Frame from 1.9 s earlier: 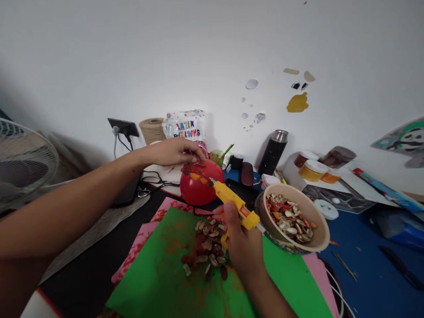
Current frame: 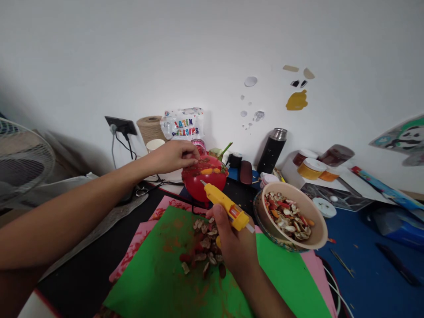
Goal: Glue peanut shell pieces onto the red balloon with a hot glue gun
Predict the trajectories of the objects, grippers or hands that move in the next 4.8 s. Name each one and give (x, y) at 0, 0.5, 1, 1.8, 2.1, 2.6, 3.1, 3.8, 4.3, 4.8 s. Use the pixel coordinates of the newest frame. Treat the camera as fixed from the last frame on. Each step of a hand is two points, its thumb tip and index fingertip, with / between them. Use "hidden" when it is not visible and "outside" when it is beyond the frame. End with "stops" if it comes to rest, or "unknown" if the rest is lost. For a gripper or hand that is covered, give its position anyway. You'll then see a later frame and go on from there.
yellow hot glue gun: (225, 206) (224, 205) (226, 204) (248, 199) (247, 198) (242, 201) (237, 201) (238, 201) (237, 201) (247, 198)
peanut shell piece: hidden hidden hidden hidden hidden hidden (205, 222) (215, 205) (215, 200) (216, 195)
left hand: (195, 161)/(197, 162) (196, 159)/(201, 159) (197, 155)/(200, 157) (197, 228)/(206, 229) (196, 251)/(197, 241) (199, 245)/(198, 250) (207, 226)/(198, 222) (221, 204)/(215, 203) (216, 210)/(220, 205) (219, 203)/(218, 197)
right hand: (215, 201)/(211, 222) (214, 203)/(210, 224) (215, 203)/(211, 224) (242, 190)/(225, 205) (241, 191)/(224, 206) (231, 194)/(219, 207) (227, 195)/(217, 211) (217, 196)/(218, 204) (216, 195)/(218, 205) (227, 192)/(229, 200)

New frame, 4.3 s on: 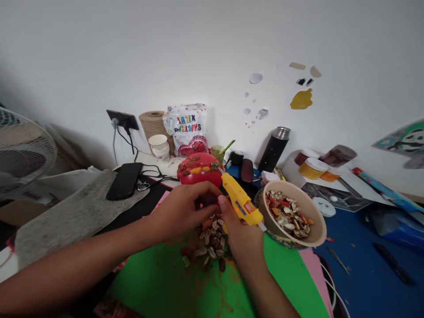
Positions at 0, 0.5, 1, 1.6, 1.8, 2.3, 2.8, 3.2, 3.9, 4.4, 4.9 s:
yellow hot glue gun: (240, 198) (249, 195) (246, 196) (242, 198) (239, 199) (239, 199) (243, 197) (250, 193) (251, 195) (253, 192) (242, 198)
peanut shell piece: (218, 196) (219, 191) (217, 194) (215, 190) (216, 192) (217, 193) (213, 188) (214, 195) (223, 234) (210, 190) (202, 170)
left hand: (218, 206)/(221, 201) (222, 199)/(221, 193) (221, 197)/(216, 194) (220, 195)/(212, 192) (222, 198)/(212, 194) (222, 199)/(214, 195) (217, 191)/(213, 189) (219, 202)/(215, 197) (224, 240)/(225, 237) (214, 195)/(210, 190) (205, 176)/(201, 171)
right hand: (219, 191)/(220, 201) (229, 189)/(230, 197) (224, 188)/(224, 203) (221, 191)/(221, 199) (220, 193)/(219, 199) (221, 192)/(221, 204) (225, 191)/(224, 200) (255, 188)/(230, 201) (257, 186)/(228, 192) (257, 185)/(228, 192) (242, 195)/(219, 208)

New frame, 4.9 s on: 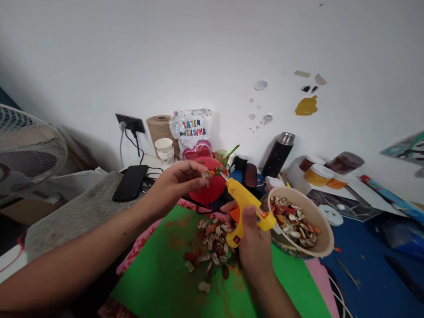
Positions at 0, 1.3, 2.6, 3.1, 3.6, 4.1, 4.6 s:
yellow hot glue gun: (247, 204) (240, 209) (241, 208) (241, 209) (240, 209) stops
peanut shell piece: (207, 175) (209, 178) (210, 181) stops
left hand: (211, 181)/(206, 175) (212, 184)/(209, 176) (213, 185)/(210, 179) (215, 188)/(210, 181) stops
right hand: (247, 201)/(223, 213) (234, 205)/(223, 228) (235, 203)/(228, 230) (235, 204)/(227, 232) (232, 204)/(226, 232) stops

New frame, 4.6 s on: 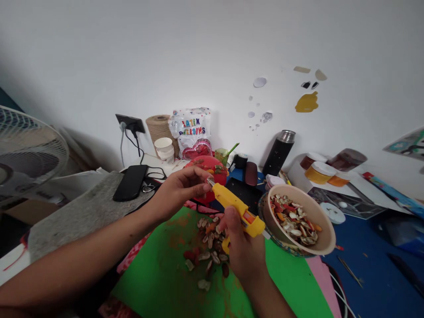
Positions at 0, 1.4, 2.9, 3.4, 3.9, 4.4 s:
peanut shell piece: (210, 182) (205, 174) (205, 175) (204, 174) (203, 173) (202, 171)
left hand: (213, 187)/(210, 180) (209, 177)/(207, 171) (210, 182)/(207, 172) (209, 180)/(206, 171) (207, 179)/(204, 169) (207, 176)/(203, 167)

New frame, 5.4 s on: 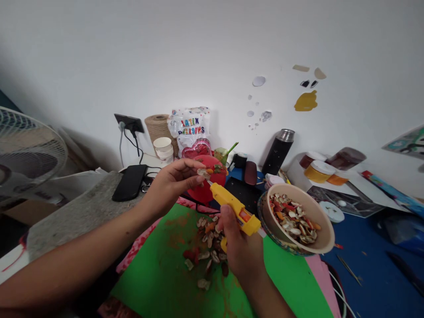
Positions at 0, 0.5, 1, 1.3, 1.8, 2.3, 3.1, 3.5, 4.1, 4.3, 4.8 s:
yellow hot glue gun: (233, 208) (240, 203) (254, 200) (257, 200) (255, 200) (252, 200) (249, 200) (248, 201) (248, 201) (250, 200) (251, 200)
peanut shell piece: (203, 172) (141, 114) (204, 146) hidden hidden hidden hidden hidden hidden hidden hidden
left hand: (207, 178)/(203, 169) (158, 117)/(145, 115) (205, 149)/(208, 144) (206, 156)/(210, 154) (206, 160)/(210, 161) (206, 159)/(208, 159) (208, 158)/(207, 162) (204, 158)/(207, 162) (207, 159)/(206, 163) (212, 162)/(212, 155) (205, 175)/(205, 149)
right hand: (222, 201)/(220, 230) (234, 197)/(224, 222) (254, 193)/(234, 221) (256, 191)/(234, 216) (252, 190)/(230, 212) (248, 191)/(228, 213) (246, 192)/(224, 211) (241, 191)/(223, 213) (240, 192)/(224, 213) (246, 191)/(227, 210) (247, 192)/(228, 209)

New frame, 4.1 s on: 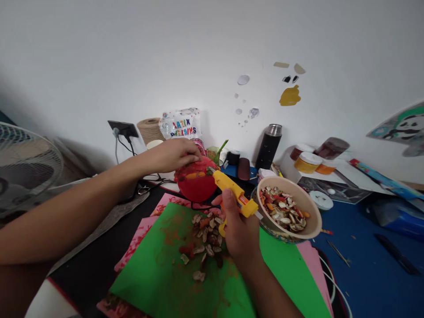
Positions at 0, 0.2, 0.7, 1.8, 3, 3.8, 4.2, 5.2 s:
left hand: (198, 157)/(198, 161) (202, 159)/(203, 154) (197, 173)/(196, 148) (194, 185)/(202, 154) (193, 182)/(201, 151) (196, 192)/(194, 194) (204, 224)/(204, 223) (203, 213)/(207, 211)

